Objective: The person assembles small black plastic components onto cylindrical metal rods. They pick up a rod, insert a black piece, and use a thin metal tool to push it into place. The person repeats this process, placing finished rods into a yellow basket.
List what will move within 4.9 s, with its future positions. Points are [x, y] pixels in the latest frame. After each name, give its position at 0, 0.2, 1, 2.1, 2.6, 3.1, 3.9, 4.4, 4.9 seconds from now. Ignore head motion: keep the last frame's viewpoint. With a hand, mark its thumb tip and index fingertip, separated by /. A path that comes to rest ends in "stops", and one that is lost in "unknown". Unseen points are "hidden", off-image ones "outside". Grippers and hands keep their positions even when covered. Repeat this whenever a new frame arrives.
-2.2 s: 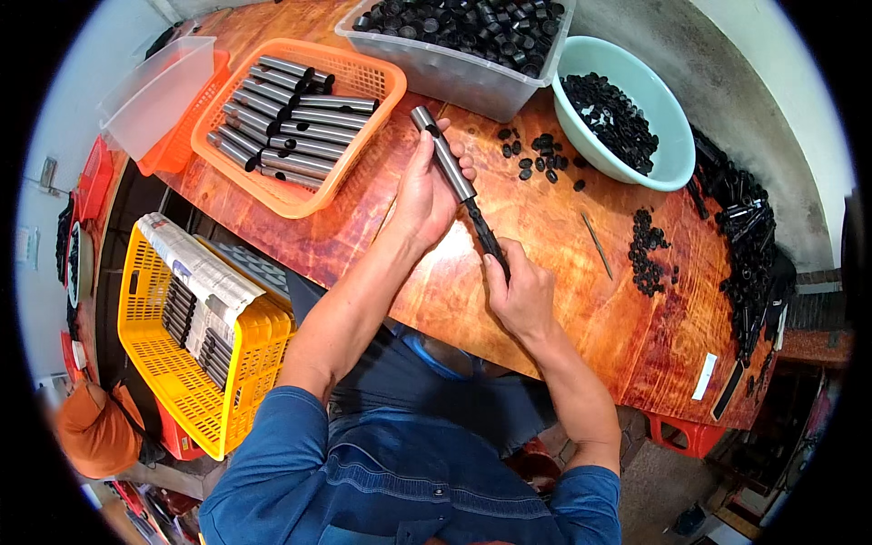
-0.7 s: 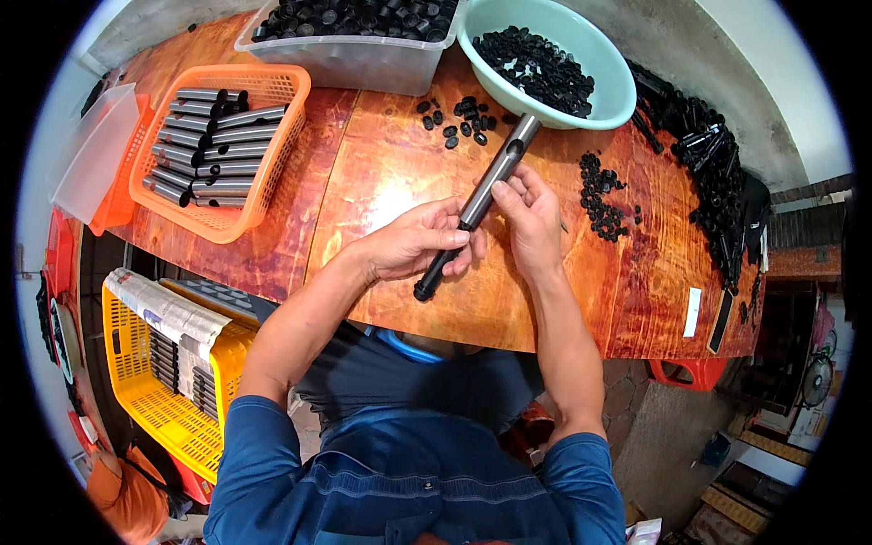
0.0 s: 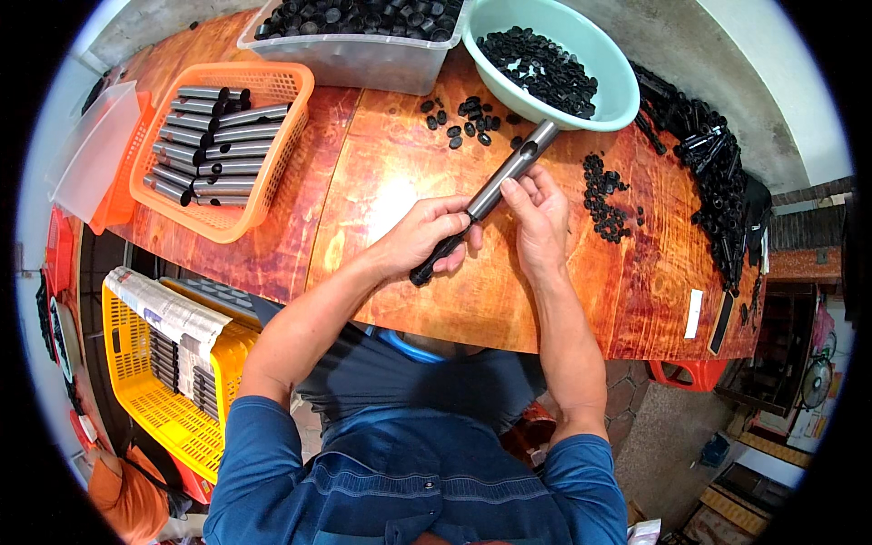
gray metal tube with oval hole: [510, 170] [508, 171] [386, 130] [371, 152] [457, 187] [423, 155] stops
long black plastic insert: [440, 253] [441, 252] [449, 214] [441, 198] [483, 237] [466, 194] [469, 195] stops
left hand: [467, 216]/[486, 217] [466, 213]/[485, 218] [363, 130]/[411, 127] [326, 127]/[371, 130] [412, 140]/[455, 157] [399, 115]/[410, 126] [410, 118]/[417, 120] stops
right hand: [506, 182]/[508, 165] [503, 181]/[506, 166] [439, 226]/[442, 191] [522, 218]/[526, 156] [519, 214]/[523, 159] [467, 205]/[475, 188] [468, 205]/[481, 193] stops

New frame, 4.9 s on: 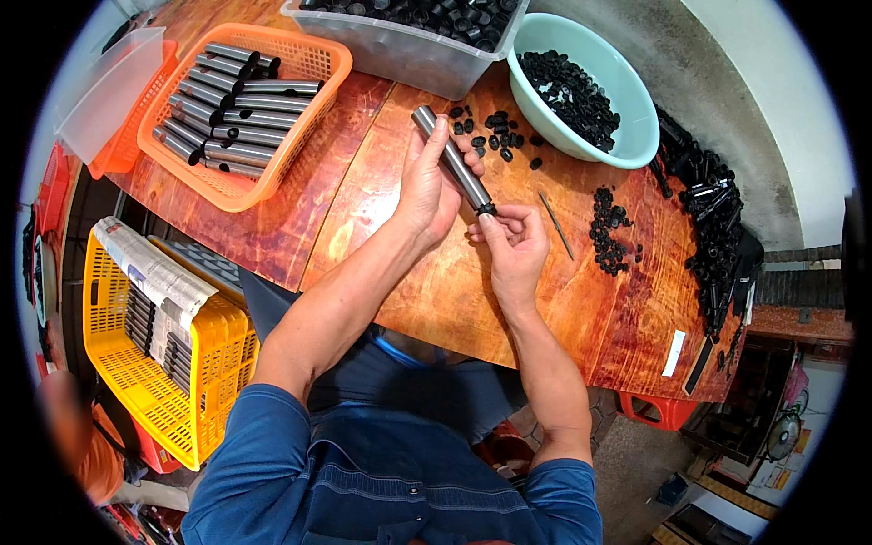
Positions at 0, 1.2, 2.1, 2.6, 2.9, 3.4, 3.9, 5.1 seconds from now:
gray metal tube with oval hole: [452, 159] [490, 203] [494, 209] [479, 165] [459, 174] [485, 181] [481, 193] [501, 172]
long black plastic insert: [486, 210] [505, 262] hidden hidden hidden hidden hidden hidden
left hand: [443, 118]/[444, 127] [481, 155]/[498, 158] [489, 167]/[504, 167] [487, 149]/[498, 121] [516, 183]/[496, 174] [521, 190]/[506, 183] [515, 197]/[495, 188] outside
right hand: [484, 217]/[496, 211] [561, 212]/[527, 191] [558, 211]/[528, 194] [569, 203]/[548, 186] [569, 198]/[548, 186] [548, 200]/[533, 191] [506, 207]/[507, 196] [480, 194]/[488, 183]

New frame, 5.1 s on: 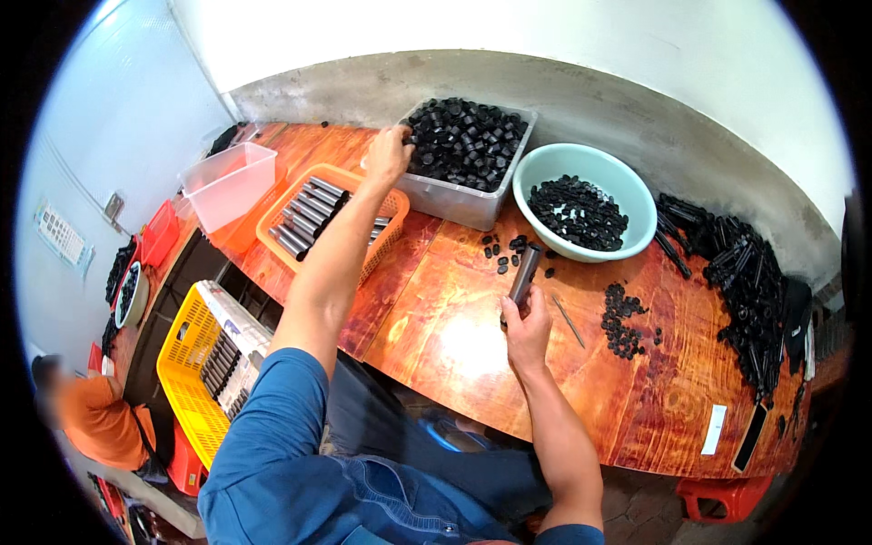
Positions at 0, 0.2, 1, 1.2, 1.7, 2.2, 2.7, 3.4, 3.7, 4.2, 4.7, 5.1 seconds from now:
gray metal tube with oval hole: [522, 282] [523, 281] [506, 293] [506, 292] [498, 301] [495, 301] [497, 302] [502, 295] [498, 300] [507, 295] [498, 298] [498, 299]
round black plastic end cap: [407, 139] [442, 166] [488, 251] [491, 252] [482, 265] [479, 269] hidden hidden hidden hidden hidden hidden
left hand: [411, 145]/[408, 131] [457, 170]/[456, 156] [478, 255]/[481, 246] [479, 252]/[486, 249] [479, 253]/[502, 252] [475, 257]/[498, 256] [480, 252]/[510, 254] [480, 249]/[503, 268] [482, 255]/[498, 278] [487, 253]/[518, 265] [493, 261]/[515, 267] [493, 263]/[515, 268]
right hand: [504, 300]/[513, 292] [509, 301]/[519, 289] [504, 313]/[516, 292] [506, 313]/[517, 292] [499, 318]/[511, 297] [500, 324]/[499, 318] [498, 318]/[513, 302] [502, 314]/[514, 298] [500, 317]/[513, 300] [508, 309]/[512, 303] [499, 316]/[507, 308] [498, 318]/[507, 307]

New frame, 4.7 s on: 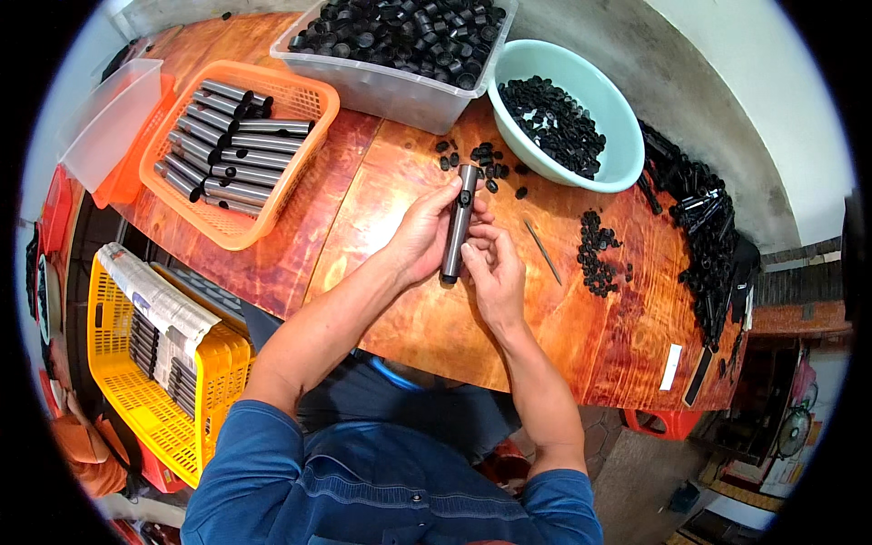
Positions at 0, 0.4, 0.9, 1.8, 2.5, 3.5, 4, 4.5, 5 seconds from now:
gray metal tube with oval hole: [459, 223] [460, 224] [461, 223] [460, 222] [474, 240] [481, 246] [480, 247] [478, 245] [450, 208]
thin metal tool: [542, 251] [542, 251] [542, 251] [541, 242] [558, 240] [530, 253] [534, 253] [536, 251] [557, 238]
left hand: [454, 177]/[479, 183] [453, 178]/[480, 185] [453, 177]/[480, 185] [450, 175]/[479, 181] [473, 197]/[500, 205] [483, 204]/[505, 209] [489, 209]/[508, 213] [489, 210]/[509, 210] [443, 163]/[474, 168]
right hand: [463, 247]/[470, 234] [461, 249]/[470, 234] [464, 249]/[470, 235] [542, 240]/[551, 237] [553, 238]/[559, 229] [515, 247]/[520, 240] [524, 247]/[524, 240] [531, 246]/[531, 240] [561, 249]/[568, 241]

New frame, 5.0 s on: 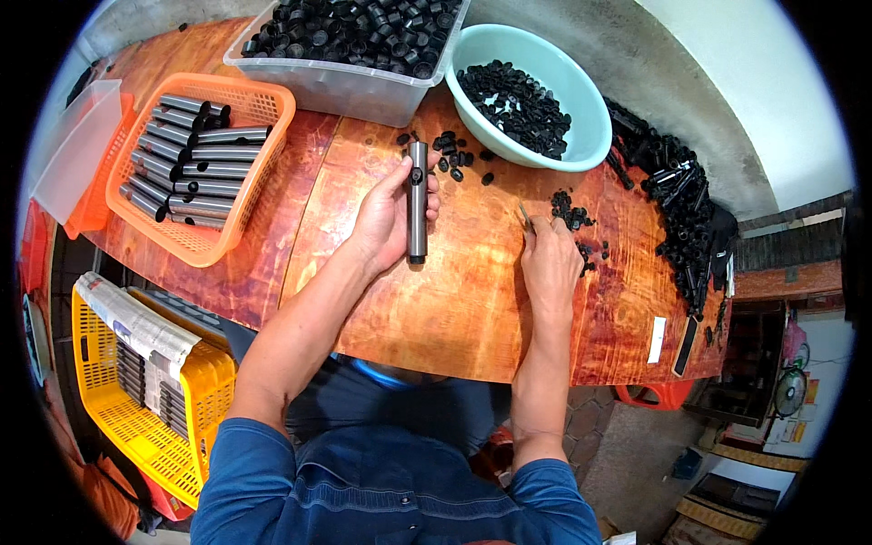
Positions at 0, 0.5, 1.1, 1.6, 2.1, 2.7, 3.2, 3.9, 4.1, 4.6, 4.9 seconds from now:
gray metal tube with oval hole: [417, 202] [428, 209] [431, 212] [434, 218] [446, 231] [449, 235] [444, 238] [445, 243] [450, 256] [461, 246] [459, 250]
thin metal tool: [529, 222] [532, 234] [535, 248] stops
small black oval button: [488, 178] [486, 178] [467, 198] [463, 211] [471, 211] [460, 212] hidden hidden hidden hidden hidden
left hand: [406, 157]/[438, 159] [420, 164]/[450, 168] [437, 173]/[455, 170] [463, 209]/[464, 183] [445, 188]/[469, 190] [457, 199]/[476, 198] [456, 201]/[474, 207] [469, 215]/[480, 215] [480, 239]/[486, 230] [475, 237]/[473, 241] [476, 240]/[479, 249]
right hand: [534, 232]/[540, 224] [491, 185]/[495, 174] [475, 203]/[476, 191] [466, 221]/[468, 203] [472, 225]/[480, 206] [466, 223]/[473, 205] [467, 222]/[475, 203] [489, 212]/[493, 199] [481, 217]/[489, 199] [486, 215]/[492, 204] [486, 217]/[493, 205]

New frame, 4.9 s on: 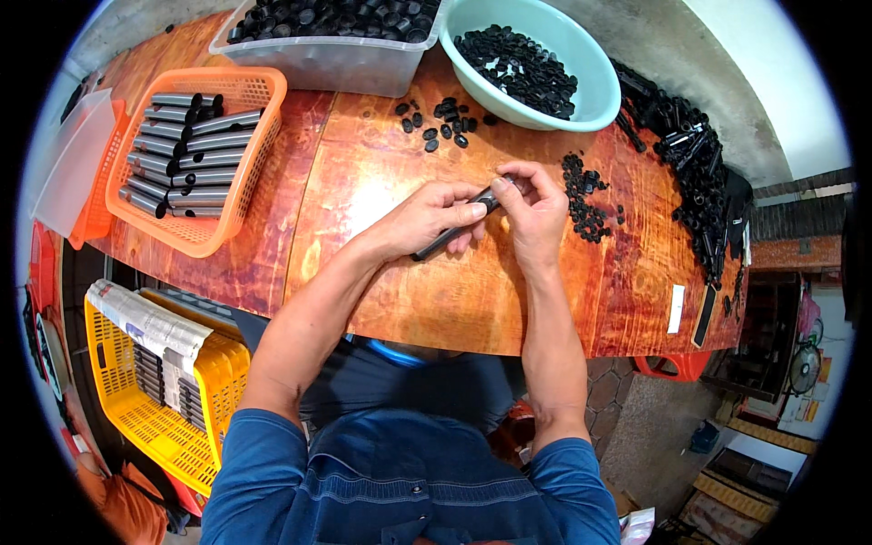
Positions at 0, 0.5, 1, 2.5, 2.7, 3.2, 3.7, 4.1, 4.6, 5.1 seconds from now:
gray metal tube with oval hole: [466, 219] [471, 198] [417, 214] [409, 220] [411, 221] [418, 228] [440, 202] [229, 390] [182, 389] [190, 369]
left hand: [483, 207]/[487, 217] [481, 204]/[487, 199] [420, 225]/[429, 198] [421, 231]/[422, 209] [422, 233]/[419, 211] [423, 237]/[422, 220] [432, 228]/[422, 200] [207, 377]/[213, 358] [171, 380]/[160, 377] [183, 364]/[169, 360]
right hand: [492, 182]/[499, 170] [493, 179]/[498, 166] [449, 214]/[446, 201] [428, 160]/[433, 162] [428, 162]/[433, 166] [432, 169]/[437, 171] [502, 135]/[487, 142] [472, 144]/[462, 155] outside [340, 425]/[296, 400]

